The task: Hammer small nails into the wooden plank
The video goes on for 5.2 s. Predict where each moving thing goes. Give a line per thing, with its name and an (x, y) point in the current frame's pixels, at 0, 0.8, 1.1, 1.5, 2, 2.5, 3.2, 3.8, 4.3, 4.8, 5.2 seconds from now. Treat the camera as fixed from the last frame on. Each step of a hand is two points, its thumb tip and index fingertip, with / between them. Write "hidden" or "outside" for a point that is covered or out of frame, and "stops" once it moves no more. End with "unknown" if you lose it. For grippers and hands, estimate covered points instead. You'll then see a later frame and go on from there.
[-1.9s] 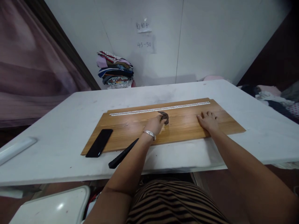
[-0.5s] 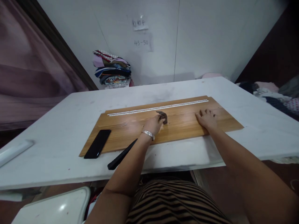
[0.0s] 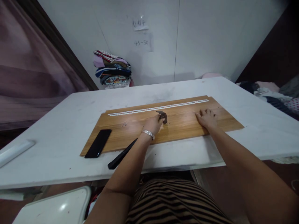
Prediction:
claw hammer with black and yellow handle: (164, 115) (164, 115) (164, 115) (164, 115) (164, 115) (164, 115) (164, 115) (163, 115) (162, 109) (169, 100) (175, 109)
left hand: (163, 119)/(162, 118) (163, 119)/(162, 118) (163, 119)/(162, 118) (163, 120)/(162, 119) (163, 120)/(162, 118) (163, 119)/(162, 119) (163, 119)/(162, 118) (163, 119)/(162, 118) (162, 107)/(164, 115) (175, 105)/(176, 104) (147, 119)/(149, 120)
right hand: (197, 112)/(200, 112) (197, 112)/(200, 113) (197, 113)/(200, 113) (197, 112)/(200, 112) (197, 112)/(200, 113) (197, 112)/(200, 113) (197, 113)/(200, 113) (197, 113)/(200, 113) (173, 118)/(172, 115) (165, 109)/(166, 107) (177, 121)/(179, 120)

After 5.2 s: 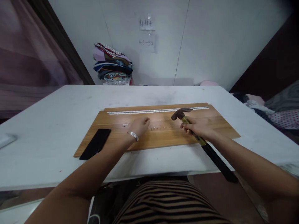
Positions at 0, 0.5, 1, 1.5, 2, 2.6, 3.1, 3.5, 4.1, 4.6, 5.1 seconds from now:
claw hammer with black and yellow handle: (180, 114) (173, 120) (172, 121) (173, 121) (172, 121) stops
left hand: (150, 121)/(151, 122) (146, 126)/(149, 126) (145, 124)/(146, 124) stops
right hand: (182, 126)/(183, 125) (177, 127)/(176, 128) (175, 128)/(173, 127) (176, 128)/(175, 128) stops

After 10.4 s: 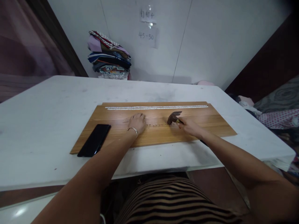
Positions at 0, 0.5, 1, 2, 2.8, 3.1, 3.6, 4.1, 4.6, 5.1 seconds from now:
left hand: (144, 119)/(145, 118) (144, 119)/(146, 118) (144, 119)/(146, 118) (144, 119)/(146, 118) (144, 119)/(145, 118) (144, 119)/(145, 118) (144, 119)/(145, 118) (143, 119)/(146, 118) (144, 120)/(146, 121) (133, 117)/(136, 116)

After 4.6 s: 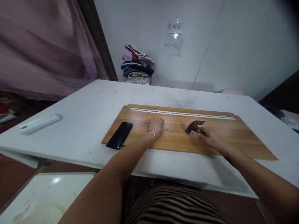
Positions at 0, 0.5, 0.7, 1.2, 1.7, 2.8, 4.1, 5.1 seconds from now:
left hand: (162, 123)/(163, 125) (152, 119)/(155, 119) (145, 119)/(148, 120) (145, 122)/(145, 124) (144, 120)/(144, 122) (158, 124)/(159, 124) stops

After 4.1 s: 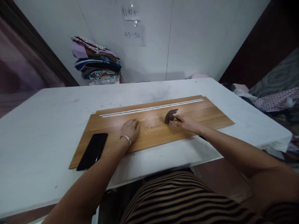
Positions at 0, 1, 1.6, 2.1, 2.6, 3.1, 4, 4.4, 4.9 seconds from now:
claw hammer with black and yellow handle: (170, 116) (169, 116) (169, 114) (158, 97) (156, 110) (162, 116) stops
left hand: (138, 125)/(139, 123) (138, 125)/(139, 123) (137, 121)/(139, 120) (163, 96)/(163, 104) (159, 112)/(157, 117) (165, 118)/(163, 122) stops
right hand: (175, 123)/(174, 123) (174, 123)/(174, 124) (173, 121)/(173, 121) (159, 116)/(153, 107) (195, 110)/(195, 109) stops

